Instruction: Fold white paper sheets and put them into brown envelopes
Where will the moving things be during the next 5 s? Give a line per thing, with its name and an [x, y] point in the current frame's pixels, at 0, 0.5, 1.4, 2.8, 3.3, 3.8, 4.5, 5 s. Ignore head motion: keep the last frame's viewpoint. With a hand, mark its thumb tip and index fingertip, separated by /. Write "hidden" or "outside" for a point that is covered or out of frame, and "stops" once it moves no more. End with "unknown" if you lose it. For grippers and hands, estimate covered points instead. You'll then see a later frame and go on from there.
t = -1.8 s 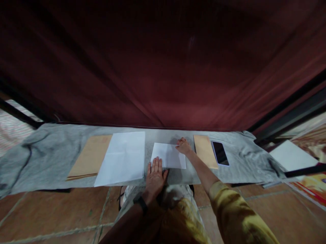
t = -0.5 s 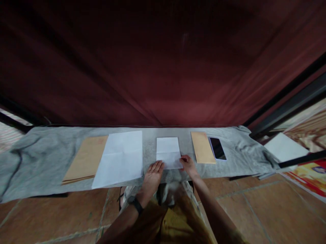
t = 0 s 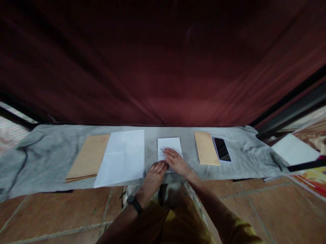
left hand: [160, 173]/[168, 166] [159, 174]/[168, 166] [158, 170]/[166, 163] [160, 157]/[159, 161] [160, 153]/[160, 155] [159, 153]/[159, 156] [159, 150]/[158, 152] [159, 149]/[158, 150]
right hand: [167, 159]/[162, 153] [165, 149]/[161, 144] [189, 168]/[179, 162] [183, 158]/[181, 160] [183, 154]/[182, 156] [183, 153]/[183, 155] [182, 150]/[183, 152] [181, 149]/[183, 152]

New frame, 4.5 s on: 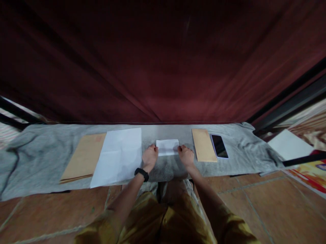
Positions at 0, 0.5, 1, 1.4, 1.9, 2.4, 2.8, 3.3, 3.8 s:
left hand: [157, 148]/[156, 150] [156, 148]/[155, 149] [157, 148]/[155, 148] [166, 153]/[166, 148] [171, 160]/[171, 150] [171, 160]/[170, 149] [167, 160]/[167, 149] [168, 153]/[167, 144] [165, 149]/[160, 141]
right hand: [179, 148]/[181, 150] [179, 147]/[181, 149] [179, 148]/[181, 149] [179, 147]/[180, 149] [178, 147]/[180, 149] [179, 146]/[180, 145] [165, 148]/[164, 143] [171, 150]/[170, 142] [170, 149]/[171, 142]

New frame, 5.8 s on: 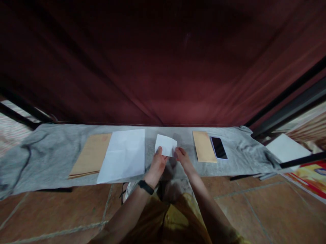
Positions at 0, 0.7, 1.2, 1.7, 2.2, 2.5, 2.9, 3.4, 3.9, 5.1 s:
folded white paper sheet: [166, 146] [167, 150] stops
left hand: [161, 146]/[165, 145] [165, 161]/[168, 157] [168, 160]/[169, 152] [167, 155]/[166, 146] [168, 157]/[161, 148] [171, 160]/[163, 148] [171, 160]/[164, 148] [169, 160]/[164, 149] [170, 160]/[163, 149] [168, 159]/[164, 152]

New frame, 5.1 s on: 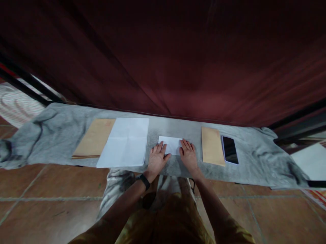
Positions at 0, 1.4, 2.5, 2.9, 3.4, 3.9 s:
left hand: [169, 154]/[166, 145] [171, 147]/[165, 138] [165, 153]/[161, 143] [159, 149]/[160, 142] [168, 150]/[169, 141] [169, 151]/[165, 140]

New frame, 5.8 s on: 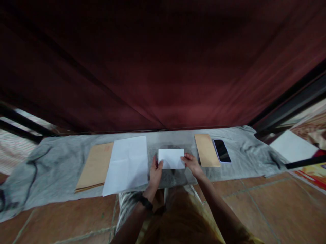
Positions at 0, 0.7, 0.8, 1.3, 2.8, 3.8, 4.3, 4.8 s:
right hand: [180, 156]/[181, 159] [184, 154]/[183, 153] [184, 156]/[182, 152] [175, 163]/[175, 155] [182, 163]/[184, 154] [184, 158]/[184, 161] [183, 162]/[182, 163] [180, 163]/[178, 164]

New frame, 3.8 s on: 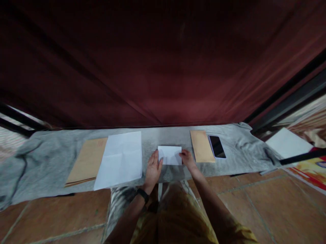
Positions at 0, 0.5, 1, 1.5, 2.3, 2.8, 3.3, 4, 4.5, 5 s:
folded white paper sheet: [170, 155] [166, 156] [165, 153] [167, 156] [180, 157] [173, 151] [171, 155] [170, 153] [171, 156] [169, 156]
left hand: [161, 160]/[158, 152] [158, 156]/[158, 159] [161, 155]/[161, 159] [163, 156]/[161, 159] [171, 165]/[169, 164] [164, 157]/[163, 157] [167, 162]/[163, 161] [169, 160]/[167, 152] [169, 161]/[164, 151] [169, 162]/[163, 152]
right hand: [178, 154]/[178, 156] [176, 157]/[176, 159] [173, 158]/[172, 159] [177, 157]/[177, 158] [180, 154]/[178, 149] [182, 153]/[183, 154] [175, 155]/[173, 148] [171, 159]/[170, 150] [176, 158]/[179, 149] [173, 160]/[173, 151]

